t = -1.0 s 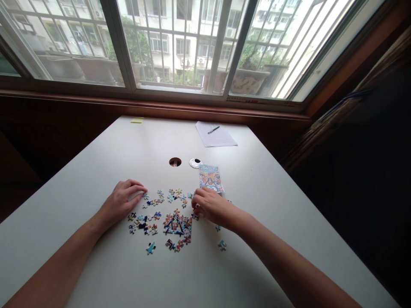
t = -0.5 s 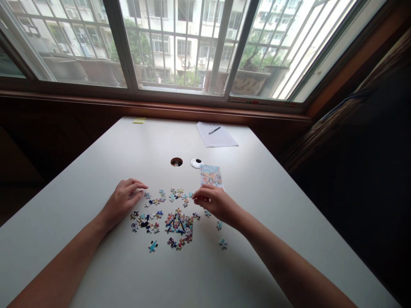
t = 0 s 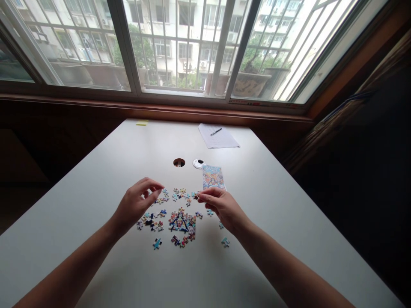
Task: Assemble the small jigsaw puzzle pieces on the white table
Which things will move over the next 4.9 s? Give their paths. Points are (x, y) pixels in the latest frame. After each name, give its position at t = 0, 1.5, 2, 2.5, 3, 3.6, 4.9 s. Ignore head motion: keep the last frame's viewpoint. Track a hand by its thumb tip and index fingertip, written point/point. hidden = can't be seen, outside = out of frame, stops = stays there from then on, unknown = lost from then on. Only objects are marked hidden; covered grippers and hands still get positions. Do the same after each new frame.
small multicolored puzzle piece: (197, 197) (189, 200) (189, 199) (190, 200) (190, 201) (189, 211) (186, 212)
left hand: (161, 191)/(164, 191) (183, 201)/(186, 201) (182, 201)/(185, 201) (183, 202)/(186, 202) (184, 203)/(185, 203) (176, 193)/(177, 199) (182, 208)/(185, 205)
right hand: (200, 195)/(200, 195) (195, 198)/(195, 203) (201, 195)/(196, 196) (196, 202)/(195, 196) (196, 204)/(194, 204) (193, 211)/(192, 213) (190, 214)/(187, 215)

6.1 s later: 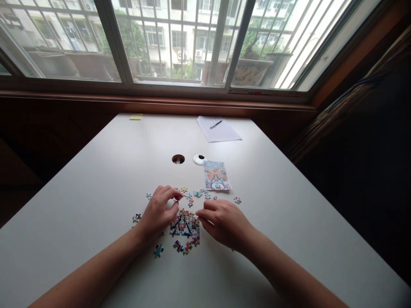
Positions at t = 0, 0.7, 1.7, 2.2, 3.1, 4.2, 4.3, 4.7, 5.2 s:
left hand: (175, 202)/(183, 200) (186, 212)/(190, 206) (187, 211)/(190, 207) (187, 211)/(190, 207) (188, 210)/(190, 206) (163, 198)/(167, 196) (162, 199)/(165, 197) (154, 192)/(153, 190) (127, 188)/(129, 196)
right hand: (202, 216)/(198, 218) (199, 217)/(198, 220) (198, 219)/(194, 219) (199, 219)/(195, 220) (200, 219)/(196, 219) (227, 190)/(229, 196) (227, 189)/(229, 197) (220, 195)/(217, 194) (221, 196)/(213, 194)

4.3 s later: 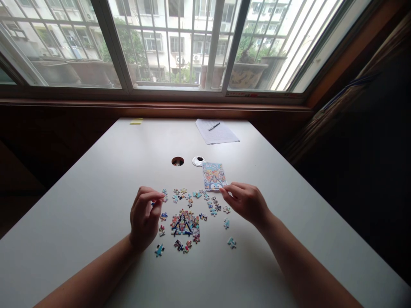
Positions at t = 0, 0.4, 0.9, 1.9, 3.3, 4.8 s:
left hand: (161, 200)/(163, 199) (153, 193)/(152, 192) (128, 191)/(130, 198) (125, 194)/(131, 199) (130, 192)/(136, 196) (142, 189)/(147, 193)
right hand: (223, 190)/(226, 197) (217, 196)/(214, 195) (218, 197)/(211, 195) (218, 198)/(211, 195) (209, 210)/(202, 209) (198, 273)/(189, 271)

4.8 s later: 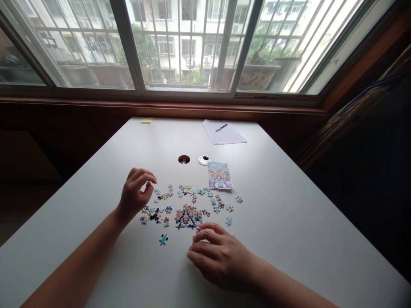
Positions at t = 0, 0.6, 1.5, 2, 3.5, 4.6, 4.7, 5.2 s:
turquoise puzzle piece: (164, 240) (164, 240) (168, 240) (183, 240) (185, 237) (185, 232) stops
left hand: (150, 182)/(155, 185) (154, 224)/(162, 226) (164, 237)/(170, 238) (178, 235)/(184, 238) (176, 238)/(186, 236) (175, 233)/(183, 232) (176, 234)/(181, 232) (182, 236)/(184, 231)
right hand: (198, 262)/(190, 259) (204, 257)/(195, 256) (207, 252)/(198, 251) (205, 249)/(197, 249) (198, 249)/(188, 241) (198, 244)/(189, 235) (198, 244)/(189, 235) (196, 238)/(192, 233)

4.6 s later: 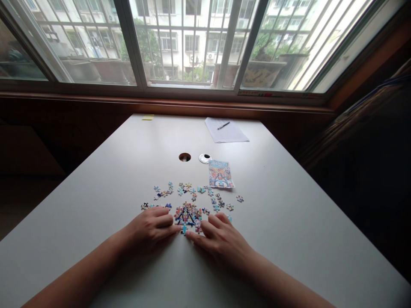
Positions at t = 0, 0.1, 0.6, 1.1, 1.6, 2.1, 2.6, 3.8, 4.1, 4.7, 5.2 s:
left hand: (174, 231)/(182, 230) (175, 231)/(180, 230) (181, 234)/(183, 228) (181, 229)/(181, 229) (182, 229)/(182, 229) (180, 229)/(180, 229) (181, 227)/(181, 227) stops
right hand: (197, 242)/(188, 233) (197, 242)/(188, 233) (195, 236)/(191, 231) (189, 233)/(191, 232) (189, 233)/(188, 233) (189, 234)/(189, 234) (191, 234)/(189, 232) (192, 234)/(188, 231) (192, 235)/(188, 230) (193, 233)/(187, 228) (195, 231)/(188, 224)

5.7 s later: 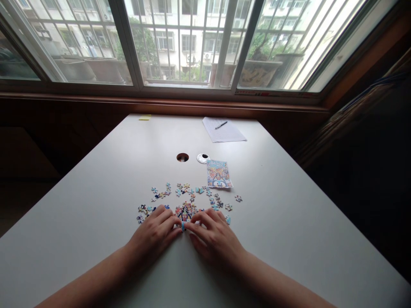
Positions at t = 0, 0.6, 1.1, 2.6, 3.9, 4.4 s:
turquoise puzzle piece: (183, 226) (183, 226) (185, 225) (186, 213) stops
partly assembled puzzle section: (187, 214) (187, 214) (187, 213) (188, 202) stops
left hand: (180, 228)/(181, 227) (178, 228)/(184, 224) (174, 230)/(186, 224) (172, 219)/(186, 212) (153, 196)/(160, 196) (136, 186)/(140, 192)
right hand: (193, 234)/(184, 226) (192, 235)/(184, 227) (197, 231)/(191, 222) (199, 223)/(194, 210) (203, 225)/(195, 218) (200, 234)/(194, 231)

